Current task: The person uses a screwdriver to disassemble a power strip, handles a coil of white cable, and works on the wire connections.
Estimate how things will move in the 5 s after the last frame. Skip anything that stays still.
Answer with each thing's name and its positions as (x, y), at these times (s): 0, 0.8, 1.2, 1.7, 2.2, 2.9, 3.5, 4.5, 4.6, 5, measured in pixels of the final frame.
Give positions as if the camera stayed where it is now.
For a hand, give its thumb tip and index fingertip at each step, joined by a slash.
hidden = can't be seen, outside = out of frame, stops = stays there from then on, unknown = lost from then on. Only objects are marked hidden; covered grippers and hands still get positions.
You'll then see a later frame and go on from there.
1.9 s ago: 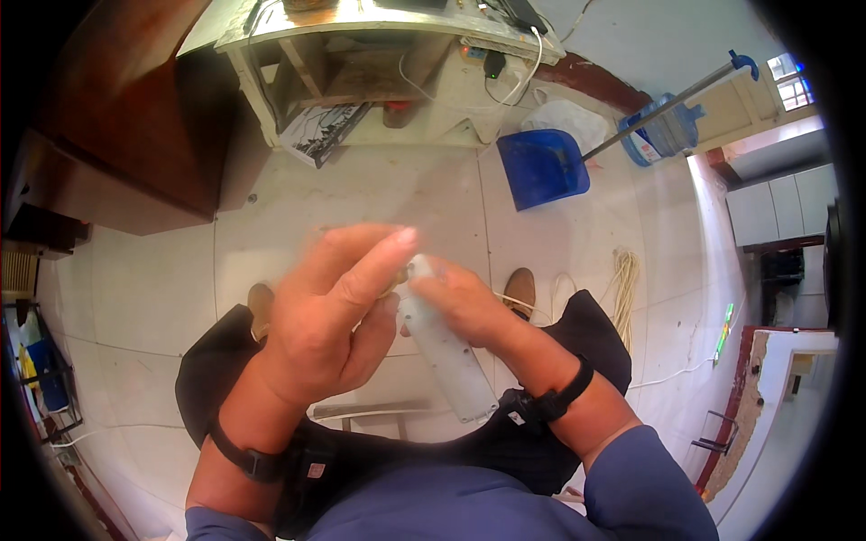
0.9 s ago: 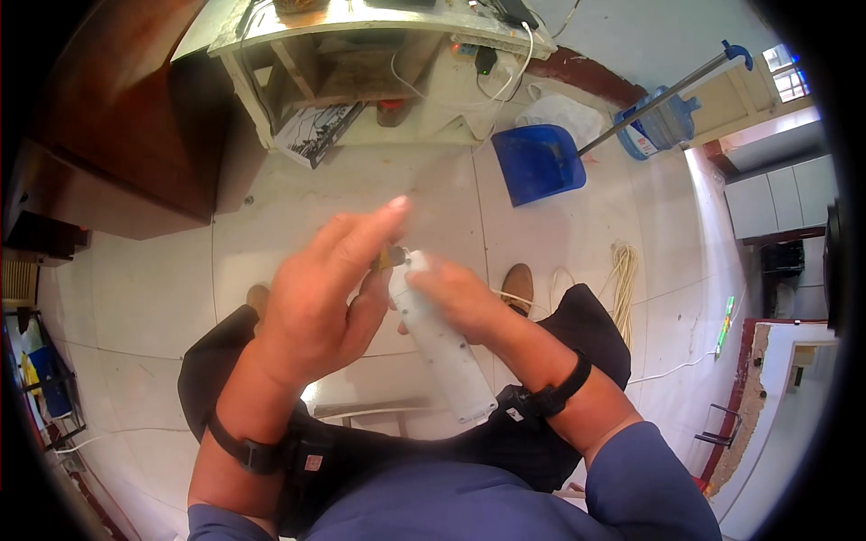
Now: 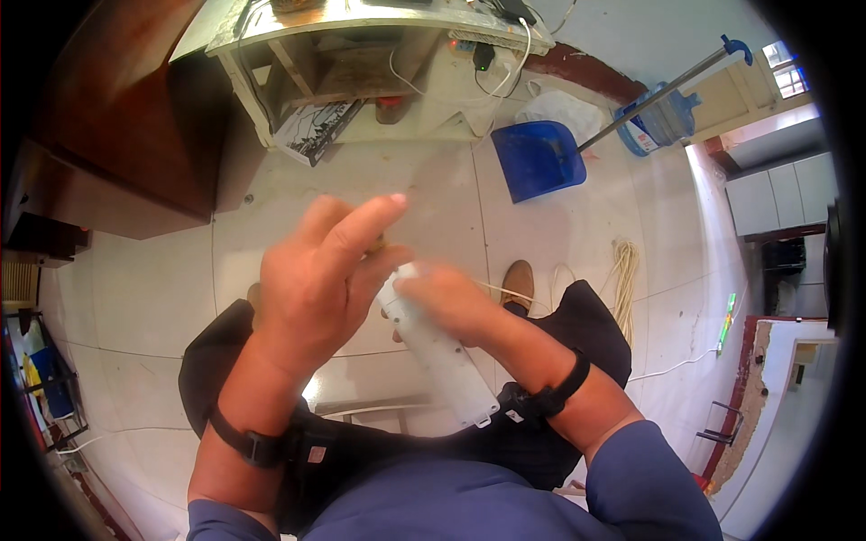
yellow and black screwdriver: (375, 249) (378, 242) (380, 245) (380, 242) (373, 240) (377, 238) (365, 234) (363, 245) (364, 237) (296, 208)
left hand: (368, 246)/(390, 191) (386, 248)/(395, 194) (390, 254)/(401, 195) (396, 254)/(403, 191) (361, 247)/(390, 190) (380, 241)/(398, 184) (358, 244)/(379, 182) (376, 244)/(383, 177) (381, 245)/(380, 178) (319, 205)/(310, 158)

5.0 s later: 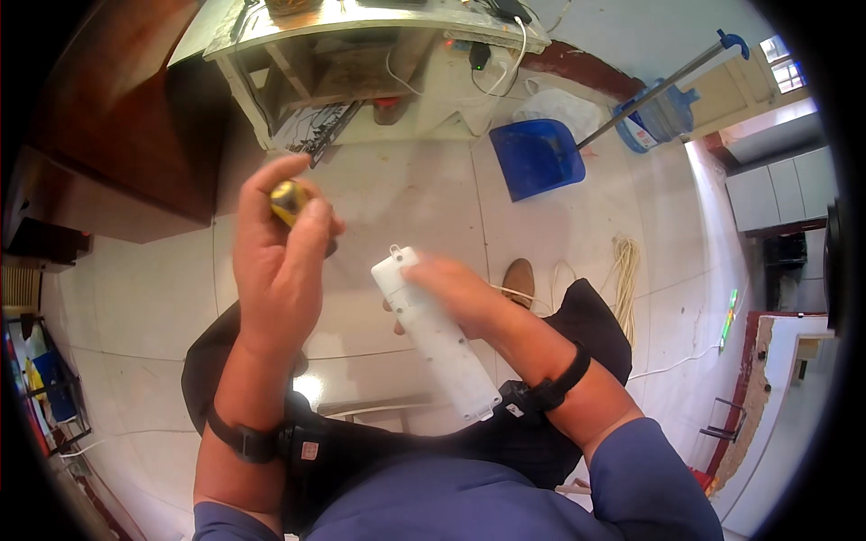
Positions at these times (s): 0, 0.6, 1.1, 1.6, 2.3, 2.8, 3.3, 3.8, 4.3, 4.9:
white power strip: (434, 338) (436, 331) (439, 329) (435, 323) (434, 320) (434, 302) (434, 299) (432, 310) (432, 314) (420, 309)
yellow and black screwdriver: (294, 207) (361, 253) (378, 287) (387, 319) (347, 285) (365, 293) (384, 312) (389, 321) (387, 318) (371, 308)
long white cable: (513, 292) (517, 291) (520, 291) (520, 290) (522, 289) (527, 292) (529, 292) (526, 289) (526, 288) (488, 245)
left hand: (316, 204)/(307, 158) (394, 261)/(383, 250) (396, 286)/(393, 267) (405, 313)/(407, 297) (379, 284)/(378, 270) (394, 299)/(389, 267) (427, 321)/(410, 291) (431, 331)/(427, 312) (425, 332)/(424, 305) (406, 314)/(409, 289)
right hand: (402, 266)/(389, 276) (419, 236)/(392, 277) (426, 228)/(394, 267) (431, 224)/(394, 254) (434, 227)/(392, 252) (468, 207)/(409, 228) (470, 207)/(409, 223) (453, 210)/(407, 246) (453, 206)/(405, 240) (436, 255)/(429, 226)

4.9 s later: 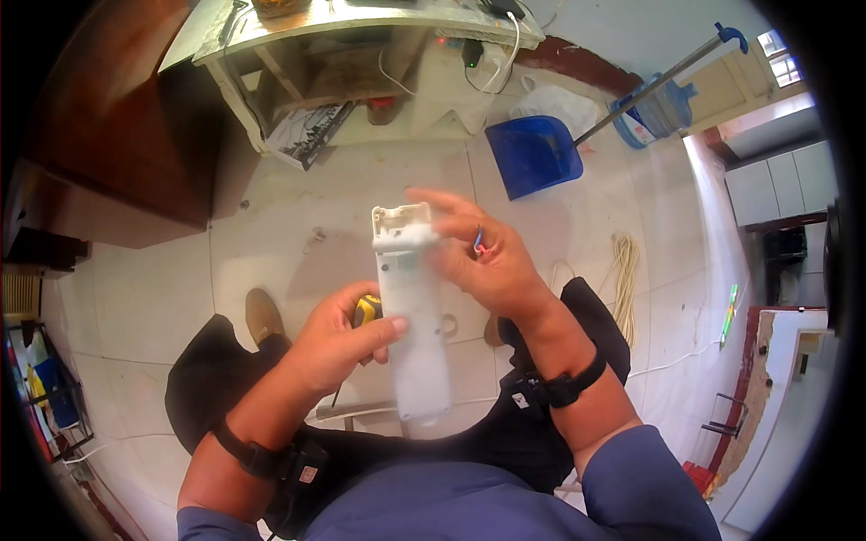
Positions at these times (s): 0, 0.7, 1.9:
long white cable: (482, 249) (484, 232) (489, 223)
left hand: (399, 320)/(403, 294) (404, 325)/(406, 307) (399, 323)/(408, 311)
right hand: (428, 261)/(420, 231) (438, 223)/(427, 216) (446, 211)/(443, 224)

